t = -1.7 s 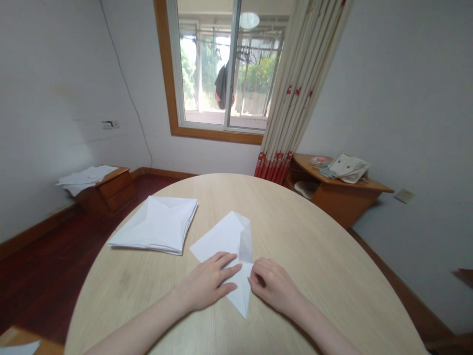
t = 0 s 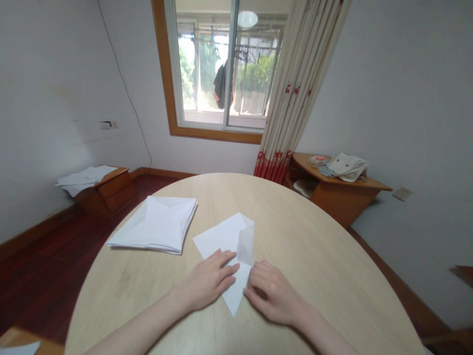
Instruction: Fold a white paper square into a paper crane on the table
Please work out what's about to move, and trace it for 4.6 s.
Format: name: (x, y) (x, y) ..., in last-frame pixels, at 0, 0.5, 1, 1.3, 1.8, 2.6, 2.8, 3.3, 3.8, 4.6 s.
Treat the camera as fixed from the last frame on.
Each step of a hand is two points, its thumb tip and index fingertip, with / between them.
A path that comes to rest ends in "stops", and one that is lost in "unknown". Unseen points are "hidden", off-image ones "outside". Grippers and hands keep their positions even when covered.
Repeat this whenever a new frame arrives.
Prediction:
white origami paper square: (230, 253) (230, 253) (234, 250) (235, 250) (237, 246) (244, 248) stops
left hand: (234, 279)/(241, 268) (239, 302)/(243, 266) (232, 298)/(244, 263) (239, 315)/(249, 267) (233, 273)/(239, 252) (227, 260)/(220, 230) (227, 261)/(219, 229) (226, 264)/(221, 229) stops
right hand: (248, 287)/(250, 296) (252, 269)/(239, 256) (260, 261)/(250, 253) (266, 256)/(259, 260) (262, 259)/(263, 268) (249, 271)/(250, 274) (248, 274)/(246, 269) (246, 275)/(245, 277) (241, 275)/(246, 279) (244, 277)/(248, 281)

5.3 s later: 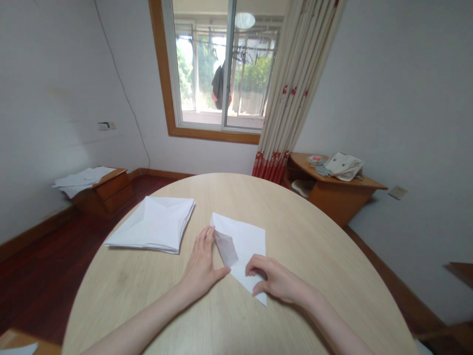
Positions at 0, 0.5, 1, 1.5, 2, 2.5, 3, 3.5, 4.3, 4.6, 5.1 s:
left hand: (225, 264)/(215, 227) (224, 264)/(214, 227) (225, 264)/(215, 226) (226, 263)/(230, 237) (229, 266)/(239, 249) (229, 263)/(227, 256) (227, 263)/(225, 267) (228, 271)/(223, 268) (217, 260)/(228, 263) (210, 262)/(225, 262) (230, 279)/(232, 274)
right hand: (253, 292)/(249, 279) (258, 303)/(248, 276) (250, 306)/(246, 278) (249, 279)/(242, 273) (244, 277)/(233, 259) (244, 271)/(232, 260) (245, 272)/(233, 261) (245, 270)/(234, 260) (244, 279)/(234, 261) (248, 286)/(237, 267) (250, 288)/(240, 276)

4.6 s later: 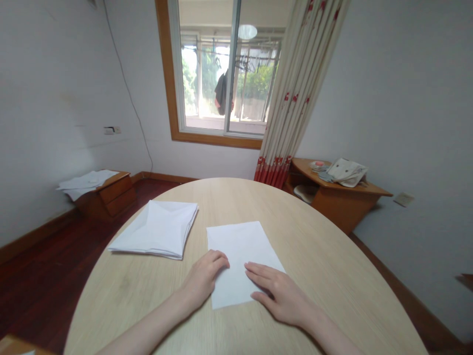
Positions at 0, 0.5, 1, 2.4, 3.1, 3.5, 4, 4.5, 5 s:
left hand: (214, 269)/(230, 270) (235, 288)/(237, 283) (240, 304)/(237, 279) (236, 284)/(241, 276) (236, 289)/(250, 274) (236, 290)/(246, 274) (236, 293)/(242, 273) (238, 294)/(243, 281) (238, 290)/(247, 274)
right hand: (254, 295)/(242, 274) (256, 298)/(245, 285) (256, 321)/(244, 276) (271, 265)/(271, 262) (268, 264)/(270, 241) (258, 273)/(255, 249) (256, 274)/(254, 248) (258, 269)/(257, 246) (257, 266)/(259, 241)

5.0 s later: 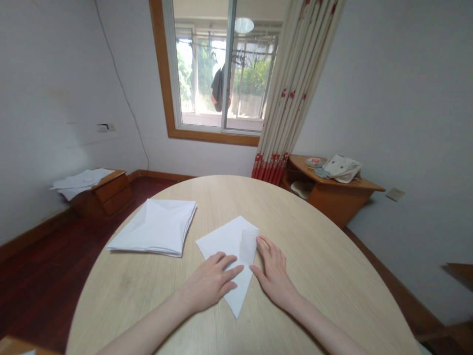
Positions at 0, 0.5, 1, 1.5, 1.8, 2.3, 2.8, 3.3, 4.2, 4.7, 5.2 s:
left hand: (237, 284)/(245, 269) (236, 285)/(243, 268) (234, 280)/(243, 267) (232, 279)/(242, 267) (232, 278)/(242, 266) (232, 279)/(242, 266) (231, 279)/(242, 267) (234, 281)/(241, 267) (239, 302)/(236, 276) (231, 302)/(243, 270) (234, 301)/(246, 267)
right hand: (255, 262)/(256, 237) (255, 261)/(256, 239) (253, 261)/(256, 273) (253, 269)/(257, 280) (251, 280)/(255, 290) (253, 293)/(254, 303) (249, 312)/(254, 317) (242, 312)/(251, 318) (252, 271)/(240, 261) (257, 265)/(246, 257) (265, 258)/(259, 263)

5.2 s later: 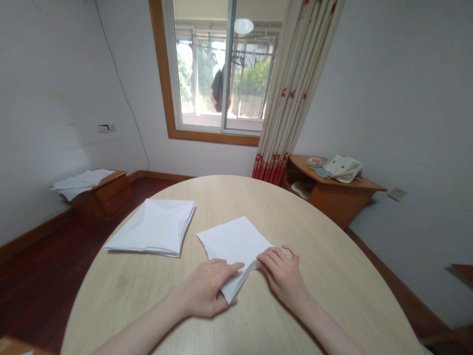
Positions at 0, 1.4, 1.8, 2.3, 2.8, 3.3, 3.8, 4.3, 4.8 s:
left hand: (232, 302)/(245, 267) (225, 258)/(217, 232) (225, 260)/(217, 230) (224, 268)/(216, 231) (224, 267)/(218, 231) (225, 268)/(220, 231) (225, 267)/(221, 232) (225, 266)/(220, 230) (225, 263)/(216, 226)
right hand: (264, 258)/(258, 263) (250, 270)/(252, 283) (246, 275)/(249, 287) (246, 281)/(242, 276) (246, 281)/(241, 281) (237, 271)/(240, 250) (239, 270)/(238, 251) (239, 270)/(237, 251) (246, 276)/(237, 273)

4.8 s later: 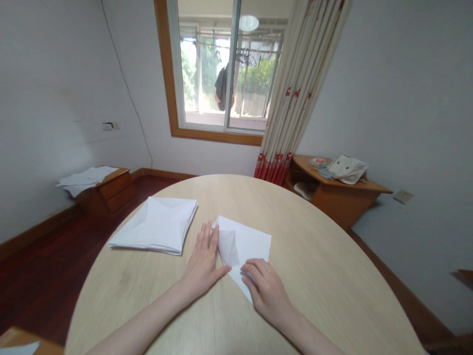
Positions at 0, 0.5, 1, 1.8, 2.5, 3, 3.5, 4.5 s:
right hand: (247, 275)/(239, 273) (251, 286)/(228, 277) (252, 290)/(231, 284) (275, 322)/(256, 313) (267, 296)/(256, 309) (248, 282)/(240, 263) (246, 284)/(237, 265) (247, 281)/(237, 266)

